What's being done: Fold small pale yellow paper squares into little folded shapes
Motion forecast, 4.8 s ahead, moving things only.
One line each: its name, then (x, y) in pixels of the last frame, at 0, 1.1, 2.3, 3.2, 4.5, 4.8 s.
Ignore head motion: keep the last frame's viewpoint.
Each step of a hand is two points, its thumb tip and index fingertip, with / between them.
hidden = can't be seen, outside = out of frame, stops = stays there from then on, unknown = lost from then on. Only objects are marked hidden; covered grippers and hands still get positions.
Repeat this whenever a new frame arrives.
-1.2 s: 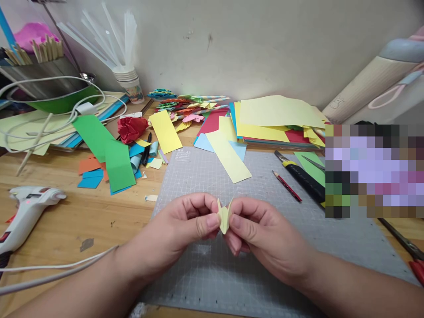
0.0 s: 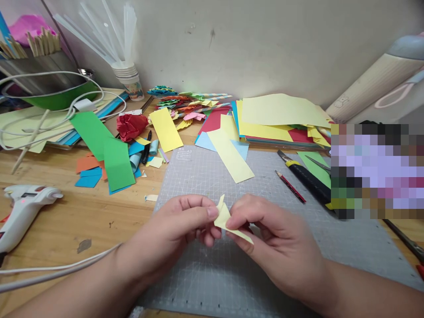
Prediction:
small folded pale yellow paper: (224, 217) (229, 224) (229, 231) (232, 215) (229, 215) (227, 207)
left hand: (223, 209)/(221, 230) (229, 216)/(222, 232) (231, 226)/(221, 237) (228, 217)/(223, 236) (227, 211)/(218, 227) (224, 206)/(216, 219)
right hand: (230, 230)/(230, 236) (229, 224)/(241, 228) (225, 229)/(237, 217) (234, 213)/(242, 208) (237, 210)/(234, 196) (223, 218)/(231, 225)

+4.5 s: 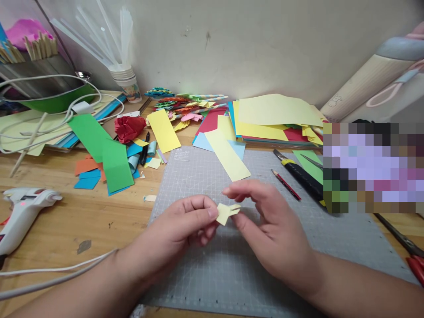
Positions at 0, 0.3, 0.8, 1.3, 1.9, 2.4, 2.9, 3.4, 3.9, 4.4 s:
small folded pale yellow paper: (225, 213) (223, 205) (220, 205) (219, 205) (223, 206) (222, 207) (221, 209) (220, 211) (219, 213) (219, 208)
left hand: (222, 209)/(215, 225) (220, 204)/(213, 217) (226, 209)/(216, 220) (222, 205)/(214, 214) (216, 207)/(219, 205) (215, 207)/(217, 208) (219, 209)/(218, 215) (217, 205)/(215, 216) (219, 209)/(213, 218) (213, 194)/(209, 196)
right hand: (233, 208)/(229, 194) (219, 215)/(227, 222) (221, 206)/(226, 216) (217, 211)/(221, 226) (221, 215)/(226, 227) (222, 216)/(227, 229) (219, 218)/(228, 232) (215, 214)/(230, 231) (215, 220)/(231, 235) (215, 211)/(231, 229)

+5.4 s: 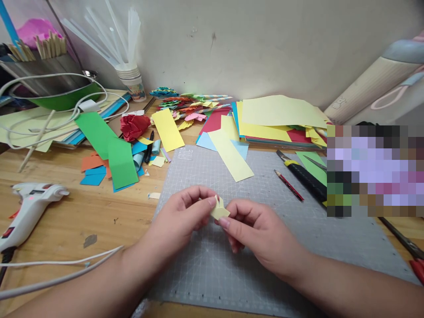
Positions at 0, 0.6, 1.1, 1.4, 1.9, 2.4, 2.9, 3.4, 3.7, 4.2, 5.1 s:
small folded pale yellow paper: (220, 210) (225, 208) (224, 210) (223, 207) (222, 206) (228, 211) (229, 212) (228, 214) (227, 215) (222, 208) (221, 215)
left hand: (219, 199)/(214, 204) (216, 204)/(220, 211) (216, 208)/(219, 217) (215, 198)/(214, 197) (222, 205)/(215, 211) (219, 209)/(226, 212) (219, 209)/(226, 213) (218, 210)/(225, 214) (216, 213)/(223, 219) (219, 197)/(215, 204) (222, 203)/(216, 218)
right hand: (217, 217)/(229, 232) (221, 216)/(230, 231) (221, 218)/(230, 235) (221, 213)/(230, 231) (219, 214)/(231, 231) (225, 218)/(232, 233) (225, 219)/(233, 234) (226, 221)/(232, 234) (225, 224)/(233, 237) (218, 213)/(231, 230) (218, 221)/(232, 235)

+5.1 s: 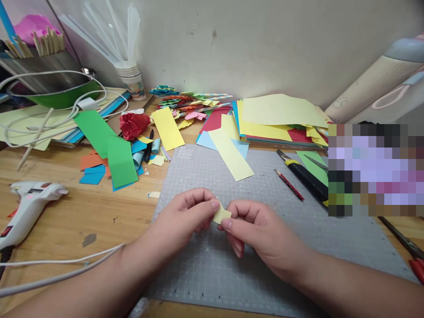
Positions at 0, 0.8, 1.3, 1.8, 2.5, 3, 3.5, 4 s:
small folded pale yellow paper: (222, 215) (221, 234) (224, 246) (227, 201) (234, 207) (234, 201) (233, 203) (227, 201)
left hand: (223, 202)/(216, 217) (222, 224)/(211, 239) (231, 235)/(214, 252) (225, 201)/(217, 208) (229, 209)/(223, 214) (220, 205)/(223, 209) (224, 208)/(222, 215) (223, 201)/(217, 209)
right hand: (218, 221)/(233, 234) (221, 241)/(229, 249) (221, 260)/(234, 260) (224, 207)/(235, 226) (226, 212)/(240, 228) (230, 207)/(243, 223) (226, 210)/(241, 225) (222, 213)/(233, 225)

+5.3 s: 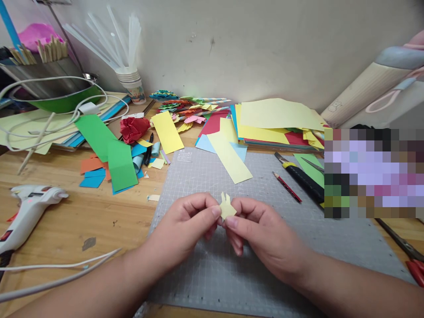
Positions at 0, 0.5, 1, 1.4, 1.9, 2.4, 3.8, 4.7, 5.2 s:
small folded pale yellow paper: (227, 208) (222, 208) (221, 208) (220, 207) (214, 200) (217, 203) (221, 212) (222, 200) (222, 203)
left hand: (223, 208)/(216, 225) (226, 207)/(218, 215) (226, 208)/(218, 214) (226, 206)/(217, 214) (219, 203)/(211, 207) (221, 205)/(213, 209) (227, 214)/(218, 217) (221, 199)/(214, 208) (221, 200)/(215, 210)
right hand: (221, 219)/(233, 232) (220, 218)/(232, 235) (224, 211)/(228, 218) (227, 206)/(228, 214) (227, 207)/(222, 211) (227, 209)/(220, 210) (223, 216)/(229, 225) (220, 208)/(231, 222) (225, 202)/(227, 215)

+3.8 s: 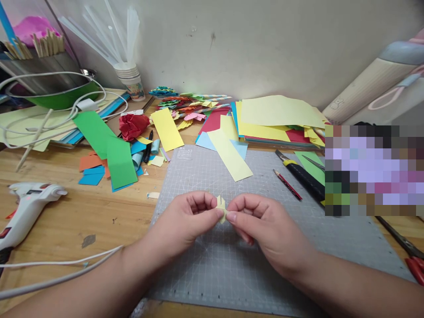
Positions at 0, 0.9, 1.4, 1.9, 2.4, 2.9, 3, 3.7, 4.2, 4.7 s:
small folded pale yellow paper: (221, 209) (222, 197) (222, 201) (223, 201) (224, 207) (229, 204) (230, 203) (232, 206) (232, 207) (229, 209)
left hand: (228, 212)/(218, 215) (221, 196)/(214, 206) (221, 198)/(215, 208) (221, 200)/(216, 212) (223, 204)/(218, 213) (227, 208)/(221, 215) (227, 208)/(221, 214) (230, 206)/(222, 215) (230, 206)/(226, 216) (230, 210)/(224, 220)
right hand: (223, 214)/(229, 222) (220, 205)/(232, 219) (225, 199)/(227, 213) (226, 201)/(228, 216) (222, 207)/(231, 221) (222, 202)/(228, 215) (223, 202)/(229, 216) (224, 206)/(228, 212) (223, 206)/(228, 215) (219, 211)/(225, 217)

